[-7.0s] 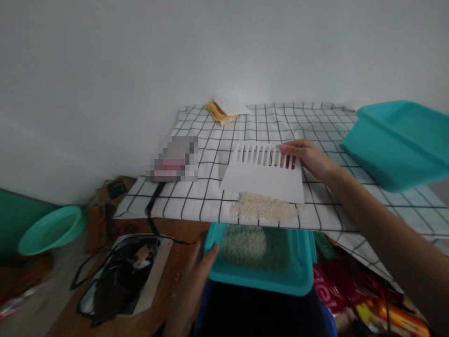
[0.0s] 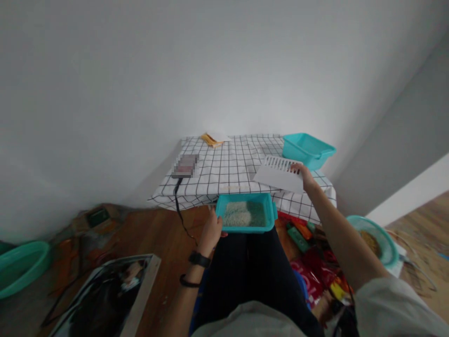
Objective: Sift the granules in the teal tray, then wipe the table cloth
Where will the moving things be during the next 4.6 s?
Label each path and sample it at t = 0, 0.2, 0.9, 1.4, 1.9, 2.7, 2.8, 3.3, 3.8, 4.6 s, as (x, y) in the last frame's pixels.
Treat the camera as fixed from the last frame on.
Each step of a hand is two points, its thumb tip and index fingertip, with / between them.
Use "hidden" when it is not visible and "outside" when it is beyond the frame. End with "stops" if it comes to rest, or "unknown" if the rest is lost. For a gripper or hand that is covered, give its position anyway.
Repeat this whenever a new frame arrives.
white slotted plastic scraper: (280, 174) (278, 178) (276, 181) (275, 181) (274, 183) (273, 184) (273, 181) (270, 181) (272, 181) hidden
right hand: (293, 165)/(294, 170) (289, 168)/(292, 172) (286, 171)/(289, 175) (284, 172)/(287, 175) (283, 172)/(284, 175) stops

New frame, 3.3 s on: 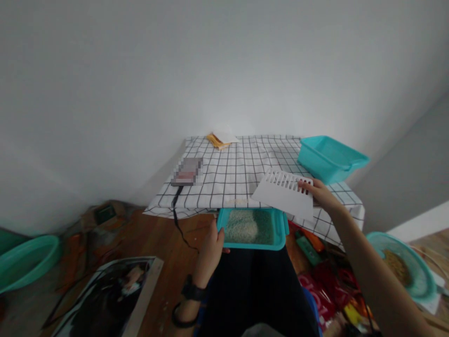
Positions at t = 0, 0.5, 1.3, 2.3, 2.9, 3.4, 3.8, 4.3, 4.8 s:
white slotted plastic scraper: (284, 193) (286, 193) hidden (276, 191) (272, 187) (270, 189) stops

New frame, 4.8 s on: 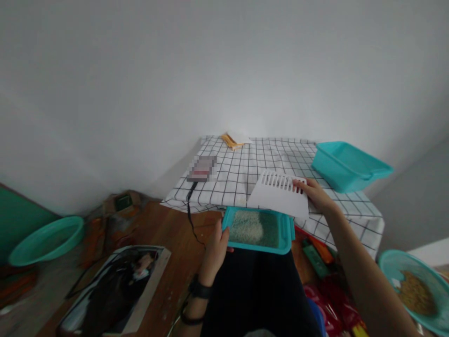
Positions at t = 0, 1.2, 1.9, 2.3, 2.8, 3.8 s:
white slotted plastic scraper: (280, 194) (279, 193) (272, 193) (277, 193) (278, 203) (294, 173)
right hand: (293, 182)/(291, 188) (295, 180)/(294, 185) (290, 186)/(286, 190) (293, 183)/(289, 188) (290, 187)/(290, 194) (313, 170)/(309, 176)

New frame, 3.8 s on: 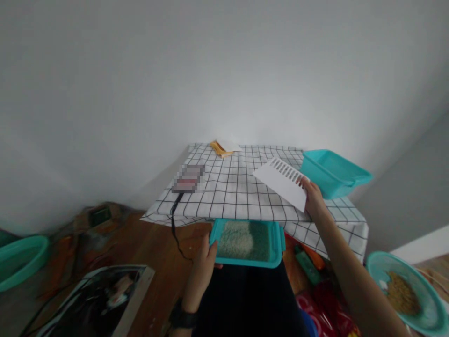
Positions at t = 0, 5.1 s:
white slotted plastic scraper: (283, 182) (257, 223)
right hand: (301, 179)/(298, 184) (287, 217)/(264, 215)

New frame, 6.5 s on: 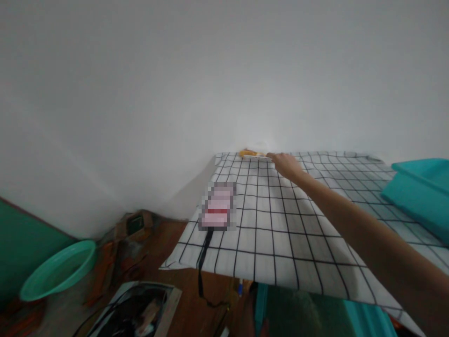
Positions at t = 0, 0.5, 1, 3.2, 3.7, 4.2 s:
white slotted plastic scraper: (261, 157) (259, 171) (284, 216) (395, 196) (310, 234) (308, 224)
teal tray with white granules: hidden hidden (321, 331) hidden hidden (307, 320)
right hand: (276, 161)/(267, 157) (277, 171)/(267, 169) (322, 215)/(297, 215) (429, 215)/(410, 207) (316, 267)/(303, 245) (335, 253)/(317, 239)

